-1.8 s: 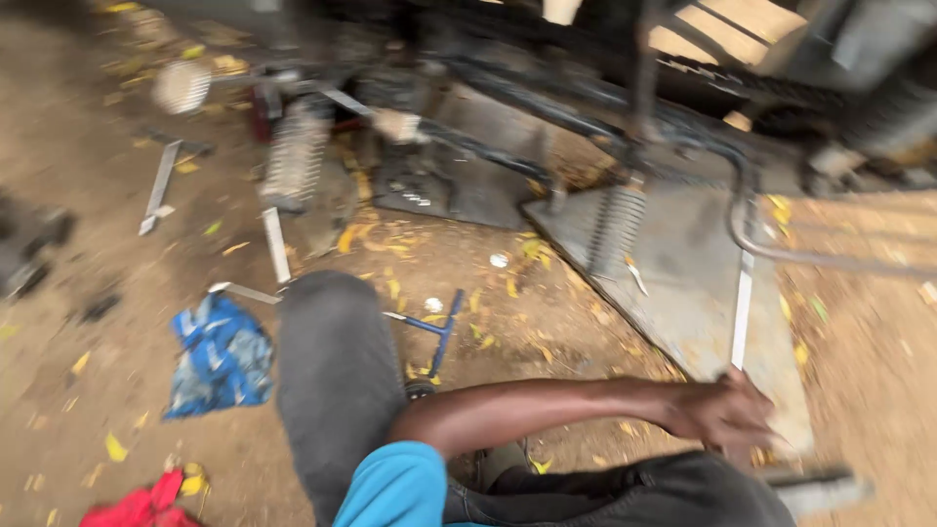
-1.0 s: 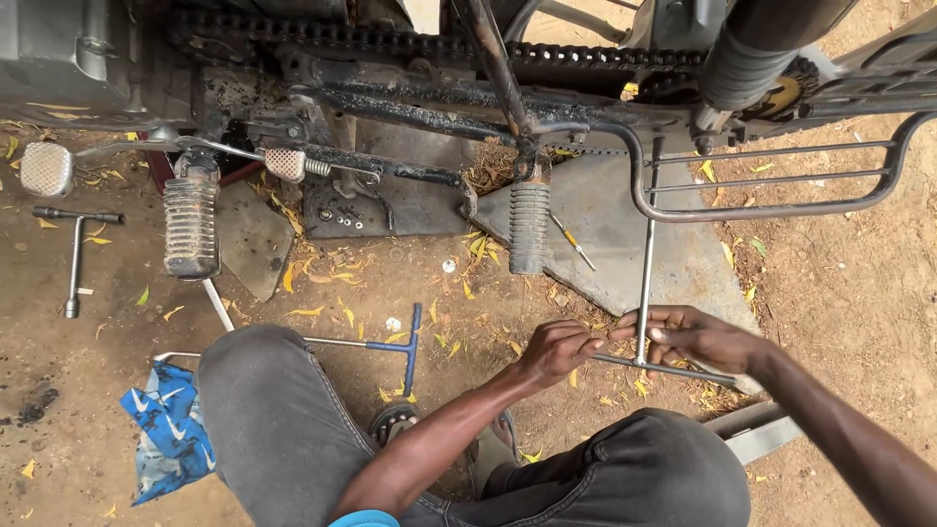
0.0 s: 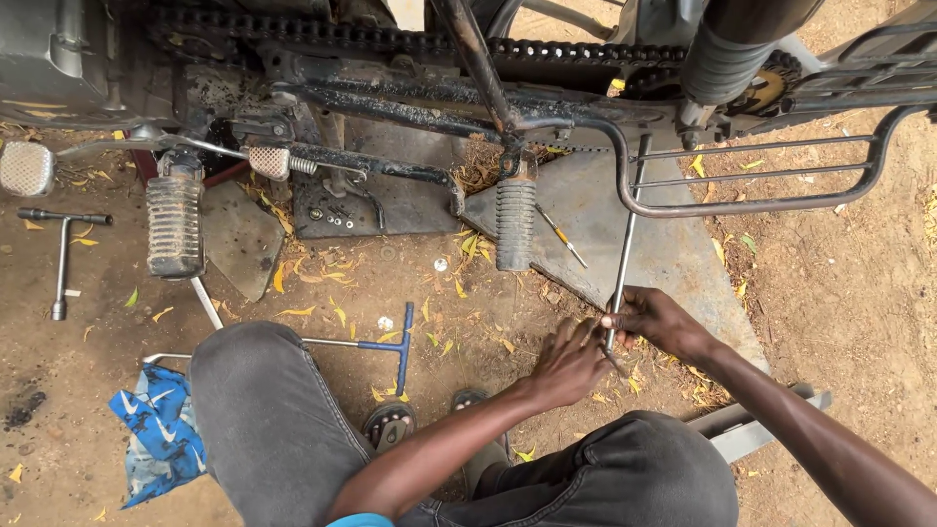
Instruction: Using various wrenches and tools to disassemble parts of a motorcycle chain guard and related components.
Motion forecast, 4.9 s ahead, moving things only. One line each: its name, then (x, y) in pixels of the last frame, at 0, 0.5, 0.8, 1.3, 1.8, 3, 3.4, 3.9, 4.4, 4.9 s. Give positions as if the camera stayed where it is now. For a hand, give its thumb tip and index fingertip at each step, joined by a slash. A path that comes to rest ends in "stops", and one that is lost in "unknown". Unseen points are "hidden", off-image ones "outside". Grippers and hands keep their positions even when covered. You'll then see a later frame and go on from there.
silver T-handle socket wrench: (625, 261) (621, 262) (614, 261) (611, 261) (608, 261) (582, 253) (594, 259) (598, 262) (615, 261) (630, 265)
left hand: (619, 363)/(605, 332) (572, 356)/(581, 327) (624, 374)/(631, 354) (569, 364)/(562, 318) (604, 389)/(614, 352) (511, 355)/(540, 336) (530, 340)/(535, 325) (561, 356)/(549, 319) (596, 352)/(619, 363) (579, 361)/(565, 345)
right hand: (608, 319)/(611, 325) (601, 310)/(605, 318) (599, 305)/(598, 310) (593, 291)/(594, 303) (595, 280)/(593, 288) (571, 260)/(568, 271) (577, 295)/(570, 298) (576, 299)/(572, 298) (602, 305)/(594, 305) (611, 312)/(626, 319)

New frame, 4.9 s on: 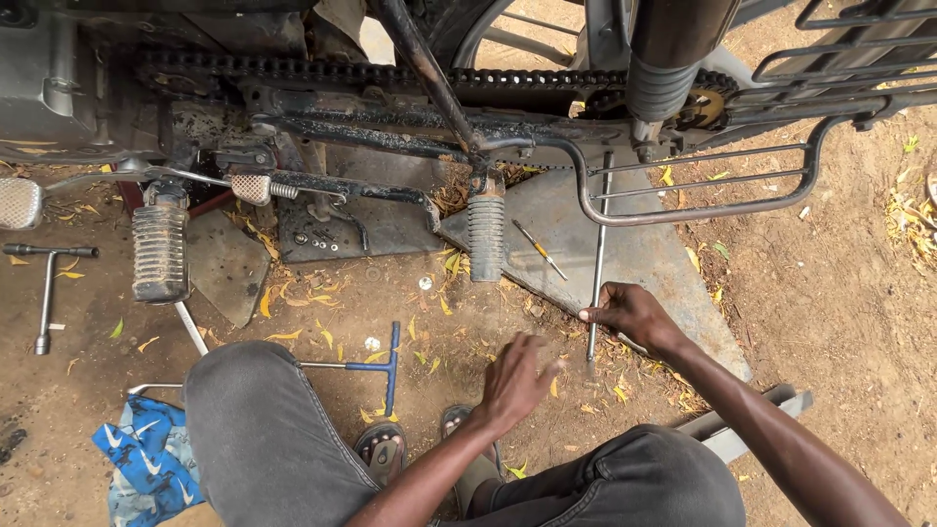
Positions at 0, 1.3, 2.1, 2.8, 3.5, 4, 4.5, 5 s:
silver T-handle socket wrench: (599, 268) (616, 274) (545, 287) (444, 302) (449, 299) (470, 296) (468, 299) (461, 306)
left hand: (557, 364)/(543, 350) (576, 369)/(583, 350) (549, 314)/(555, 313) (445, 317)/(446, 313) (449, 313)/(446, 314) (469, 312)/(468, 310) (468, 314)/(469, 310) (460, 319)/(461, 323)
right hand: (583, 314)/(599, 320) (605, 313)/(610, 318) (556, 321)/(553, 320) (594, 156)/(587, 161) (608, 151)/(613, 142) (619, 142)/(618, 140) (609, 137)/(608, 139) (519, 247)/(517, 242)

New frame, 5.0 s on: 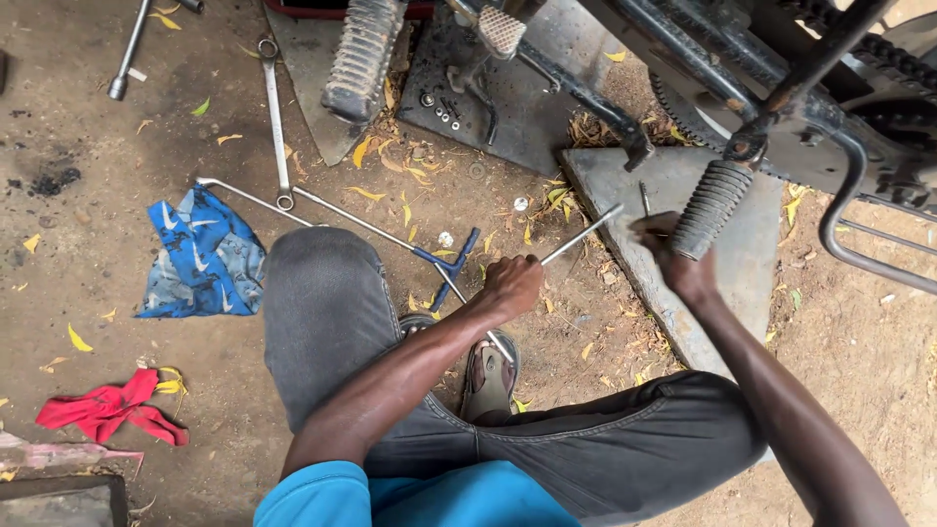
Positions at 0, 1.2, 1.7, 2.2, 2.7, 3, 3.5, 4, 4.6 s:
silver T-handle socket wrench: (542, 263) (511, 259) (508, 243) (498, 230) stops
long dark metal lower chain guard: (798, 151) (798, 151) (798, 151) (798, 151) (747, 123) (761, 122) (755, 129) (728, 116) (710, 151)
left hand: (532, 274)/(528, 277) (501, 272)/(496, 282) (491, 251)/(490, 251) (545, 129)/(549, 109) (549, 29)/outside (553, 36)/outside (543, 46)/outside (539, 31)/outside (525, 42)/outside
right hand: (639, 232)/(638, 226) (489, 142)/(480, 117) (638, 243)/(637, 228) (798, 206)/(828, 193) (901, 198)/(874, 164) (891, 174)/(909, 157) (847, 160)/(913, 150) (799, 206)/(792, 187) (751, 203)/(753, 199)

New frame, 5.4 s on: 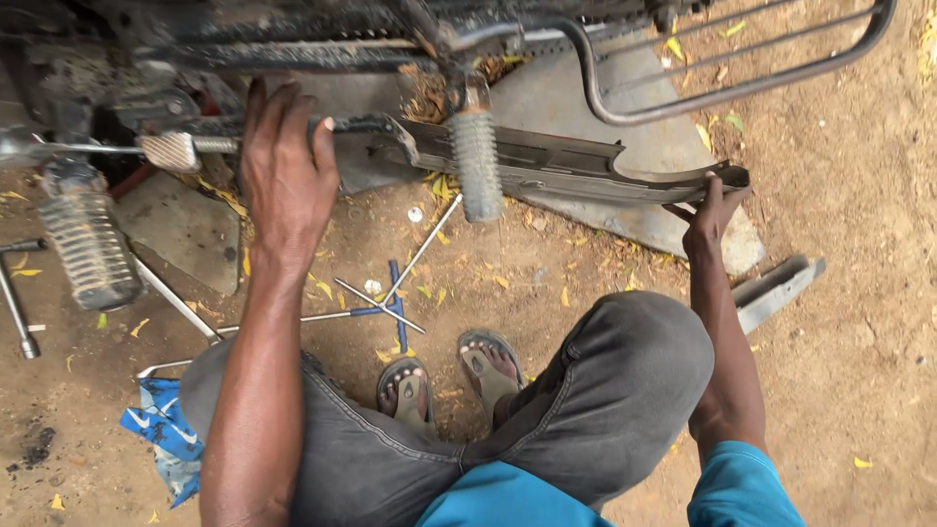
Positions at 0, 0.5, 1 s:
long dark metal lower chain guard: (564, 165) (587, 196) (634, 230)
left hand: (318, 126)/(308, 100) (327, 135)/(323, 109) (323, 139)/(319, 117)
right hand: (710, 176)/(737, 169) (714, 222)/(767, 221) (794, 283)/(830, 280)

